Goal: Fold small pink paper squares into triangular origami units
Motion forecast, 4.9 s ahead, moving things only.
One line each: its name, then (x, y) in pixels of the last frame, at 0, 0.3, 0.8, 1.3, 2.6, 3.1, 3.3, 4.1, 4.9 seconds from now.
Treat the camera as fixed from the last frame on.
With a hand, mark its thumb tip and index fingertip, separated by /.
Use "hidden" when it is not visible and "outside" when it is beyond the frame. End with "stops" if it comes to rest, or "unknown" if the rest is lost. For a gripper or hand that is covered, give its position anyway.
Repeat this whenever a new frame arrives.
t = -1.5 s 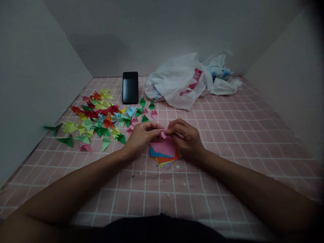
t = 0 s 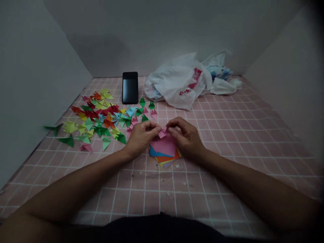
folded pink origami paper: (163, 134) (164, 136) (163, 137) (165, 137) (162, 129) (164, 128) stops
left hand: (164, 128)/(161, 132) (166, 130)/(164, 133) (165, 131)/(162, 134) (166, 132)/(163, 133) (160, 125)/(156, 127) (162, 128)/(158, 129) (164, 130)/(160, 130) (167, 133)/(161, 129) (167, 131)/(163, 131)

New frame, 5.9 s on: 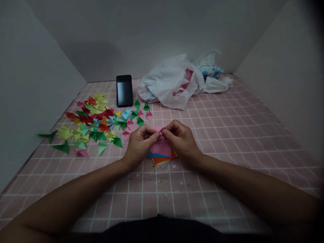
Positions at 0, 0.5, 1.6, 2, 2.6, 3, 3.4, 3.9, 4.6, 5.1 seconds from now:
folded pink origami paper: (159, 130) (159, 130) (160, 130) (160, 131) (158, 132) (158, 132) stops
right hand: (161, 130)/(167, 135) (161, 132)/(166, 129) (160, 133)/(165, 131) (160, 134)/(164, 130) (160, 133)/(162, 130) (159, 132)/(161, 131) (159, 133)/(161, 133) (160, 133)/(163, 134) (160, 132)/(163, 136) (160, 132)/(164, 136)

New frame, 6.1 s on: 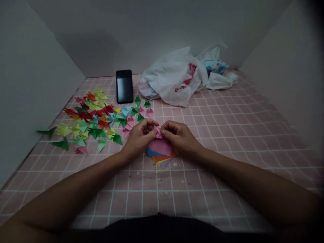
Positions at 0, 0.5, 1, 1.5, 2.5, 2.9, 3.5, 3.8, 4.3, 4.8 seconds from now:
left hand: (159, 131)/(158, 126) (163, 130)/(157, 132) (163, 131)/(157, 133) (163, 130)/(155, 131) (161, 130)/(155, 128) (159, 128)/(152, 127) (163, 130)/(158, 127) (163, 130)/(157, 127) (162, 131)/(157, 128) (163, 132)/(159, 130)

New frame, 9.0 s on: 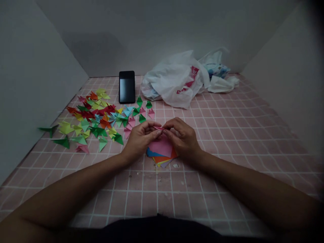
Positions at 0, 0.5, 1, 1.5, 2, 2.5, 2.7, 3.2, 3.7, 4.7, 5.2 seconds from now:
folded pink origami paper: (159, 128) (161, 130) (161, 130) (161, 132) (161, 135) (160, 134) (159, 131) (164, 133) (163, 133) (161, 135) (161, 136)
left hand: (164, 132)/(161, 127) (161, 130)/(159, 131) (160, 128)/(159, 131) (160, 129)/(158, 132) (161, 130)/(159, 134) (162, 130)/(158, 136) (156, 121)/(161, 128) (161, 129)/(167, 126) (164, 133)/(163, 133) (161, 131)/(157, 133) (159, 132)/(157, 129)
right hand: (163, 130)/(163, 132) (163, 130)/(164, 132) (164, 130)/(166, 133) (163, 131)/(167, 136) (162, 134)/(166, 137) (160, 135)/(165, 139) (162, 131)/(166, 135) (163, 132)/(158, 129) (161, 131)/(166, 136) (164, 132)/(166, 132) (167, 133)/(164, 136)

